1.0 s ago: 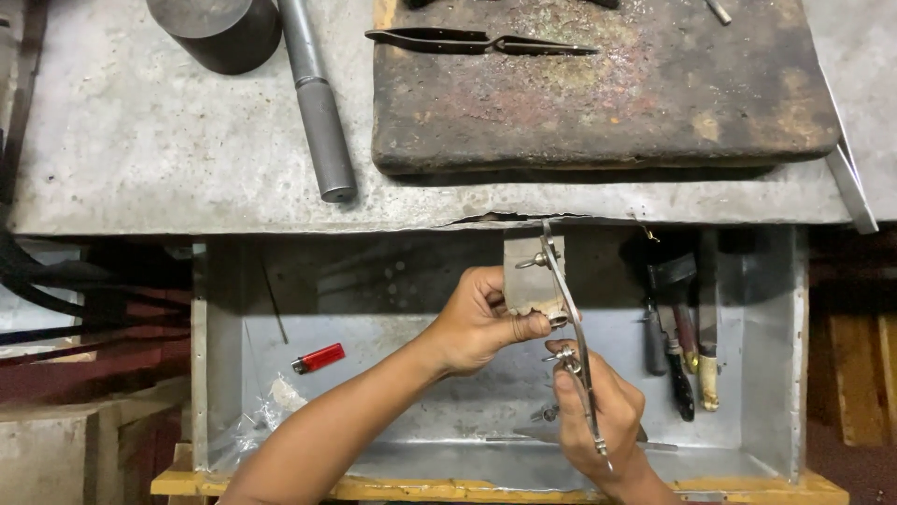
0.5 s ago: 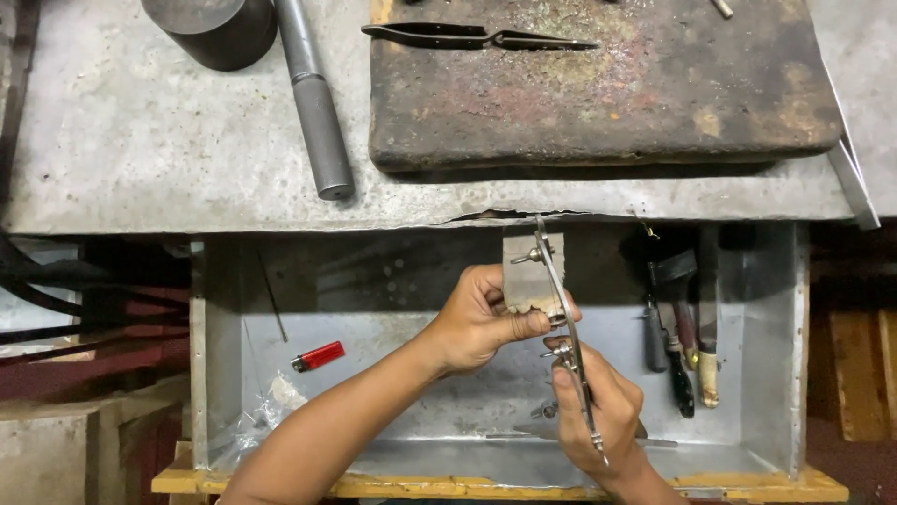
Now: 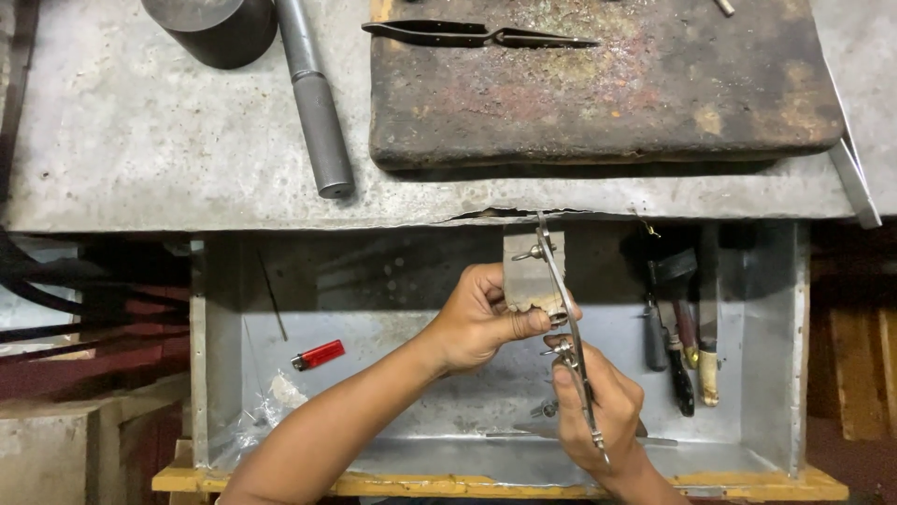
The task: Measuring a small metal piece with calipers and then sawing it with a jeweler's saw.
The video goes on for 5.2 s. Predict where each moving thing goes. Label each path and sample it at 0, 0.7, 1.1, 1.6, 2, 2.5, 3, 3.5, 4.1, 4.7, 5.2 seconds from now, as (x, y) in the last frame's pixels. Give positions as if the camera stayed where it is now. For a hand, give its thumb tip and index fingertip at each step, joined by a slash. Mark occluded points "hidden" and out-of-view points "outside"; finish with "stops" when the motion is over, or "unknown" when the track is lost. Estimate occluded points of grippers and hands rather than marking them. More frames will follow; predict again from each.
jeweler's saw: (576, 341) (577, 341) (577, 338) (578, 338) (575, 337) (574, 335) (576, 345) (594, 372) (573, 329) (579, 370) (562, 326)
right hand: (561, 371)/(560, 338) (560, 370)/(556, 343) (560, 371)/(555, 346) (560, 370)/(555, 344) (558, 370)/(555, 346) (558, 368)/(558, 336) (561, 375)/(556, 347) (574, 397)/(570, 368) (562, 370)/(563, 337) (573, 401)/(572, 369) (563, 369)/(563, 337)

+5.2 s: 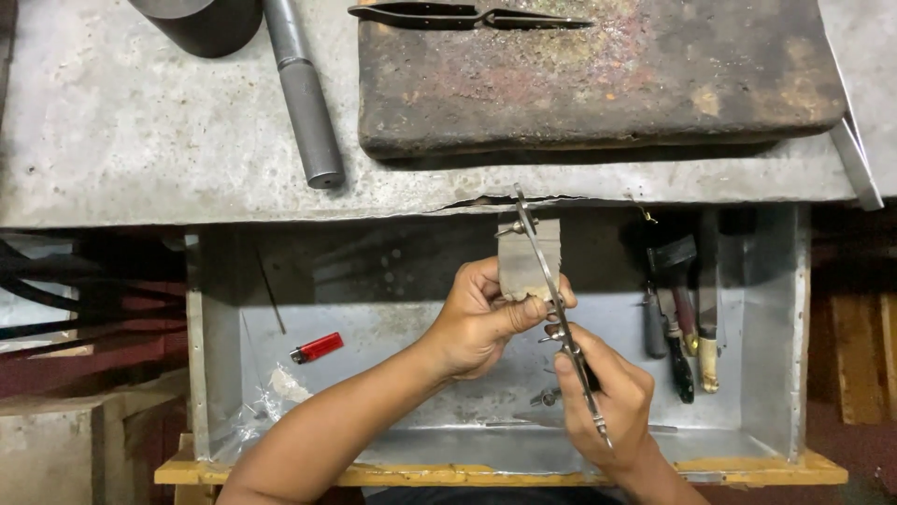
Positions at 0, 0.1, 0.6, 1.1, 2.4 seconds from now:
jeweler's saw: (561, 316) (561, 317) (563, 323) (574, 352) (570, 328)
right hand: (562, 359)/(562, 326) (562, 359)/(563, 325) (556, 363)/(564, 328) (568, 383)/(567, 351) (565, 365)/(566, 333)

